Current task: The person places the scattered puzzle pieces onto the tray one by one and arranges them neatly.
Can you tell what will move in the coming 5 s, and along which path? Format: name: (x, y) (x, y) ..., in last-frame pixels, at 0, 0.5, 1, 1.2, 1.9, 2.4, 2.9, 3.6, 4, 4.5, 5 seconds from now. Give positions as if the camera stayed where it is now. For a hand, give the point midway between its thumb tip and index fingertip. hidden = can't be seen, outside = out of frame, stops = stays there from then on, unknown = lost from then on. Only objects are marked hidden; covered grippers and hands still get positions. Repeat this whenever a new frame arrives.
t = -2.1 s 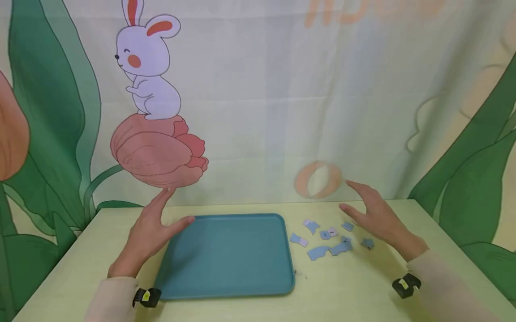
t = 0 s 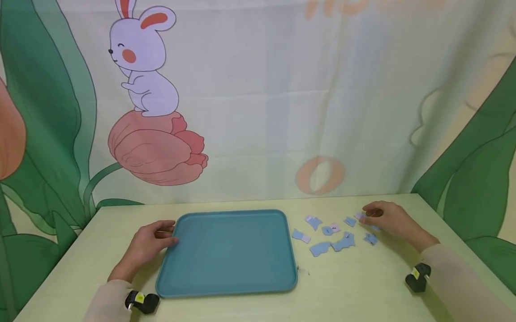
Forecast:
long blue puzzle piece with pink end: (366, 221) (364, 219) (362, 216) (362, 213) (329, 204) (298, 207) (264, 219) (223, 232) (203, 237) (192, 243) (188, 247)
right hand: (354, 211) (358, 216) (358, 215) (356, 212) (327, 203) (298, 206) (267, 217) (229, 229) (212, 235) (202, 239) (198, 242)

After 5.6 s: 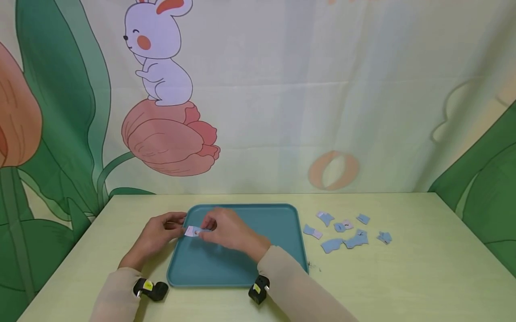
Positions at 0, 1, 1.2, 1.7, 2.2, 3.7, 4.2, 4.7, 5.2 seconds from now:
long blue puzzle piece with pink end: (197, 232) (200, 217) (202, 215) stops
right hand: (206, 228) (209, 213) (211, 211) (210, 210) (209, 210) (278, 201) (305, 197) (318, 200) (320, 206)

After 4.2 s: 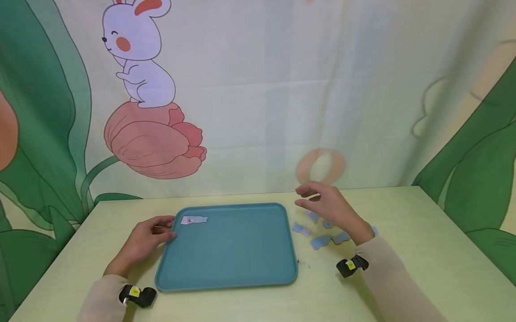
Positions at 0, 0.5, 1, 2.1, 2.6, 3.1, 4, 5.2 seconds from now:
short blue puzzle piece with pale edge: (314, 216) (314, 216) (314, 216) (314, 213) (312, 214) (313, 216) (301, 208) (236, 201)
right hand: (294, 195) (307, 197) (308, 204) (309, 211) (311, 211) (313, 212) (301, 205) (241, 198)

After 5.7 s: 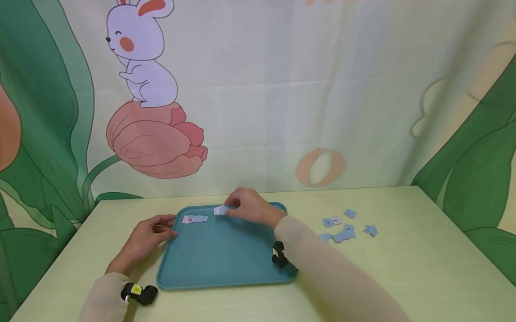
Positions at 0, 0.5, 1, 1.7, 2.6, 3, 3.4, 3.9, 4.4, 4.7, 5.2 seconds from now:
right hand: (228, 207) (225, 212) (224, 212) (229, 208) (279, 193) (305, 196) (320, 199) (327, 207) (328, 216) stops

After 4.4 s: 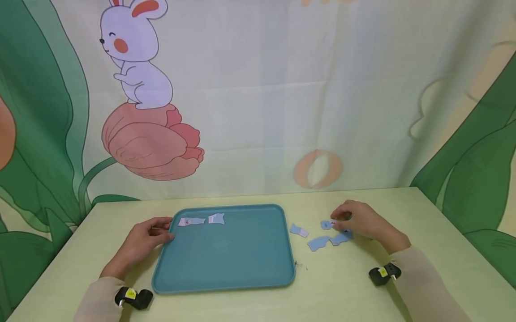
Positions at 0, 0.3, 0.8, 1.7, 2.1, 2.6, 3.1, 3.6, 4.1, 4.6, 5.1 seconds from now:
blue and pink puzzle piece with dark marks: (329, 224) (328, 224) (327, 222) (318, 212) (292, 205) (263, 200) (243, 200) (233, 205) (231, 212) (233, 216) (235, 218)
right hand: (326, 218) (326, 218) (327, 219) (316, 208) (292, 202) (264, 198) (247, 197) (238, 202) (236, 208) (238, 211) (239, 213)

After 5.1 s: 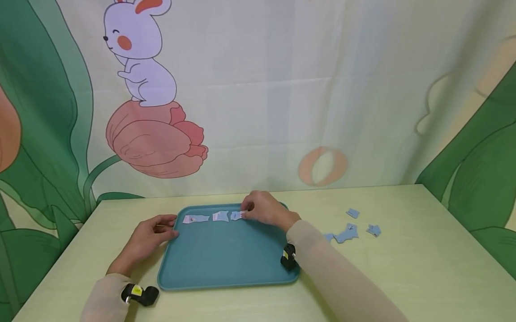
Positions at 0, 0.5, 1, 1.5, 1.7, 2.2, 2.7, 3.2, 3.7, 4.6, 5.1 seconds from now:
right hand: (243, 210) (244, 210) (247, 206) (268, 198) (278, 197) (305, 193) (322, 193) (331, 201) (339, 217) (343, 227) (345, 229)

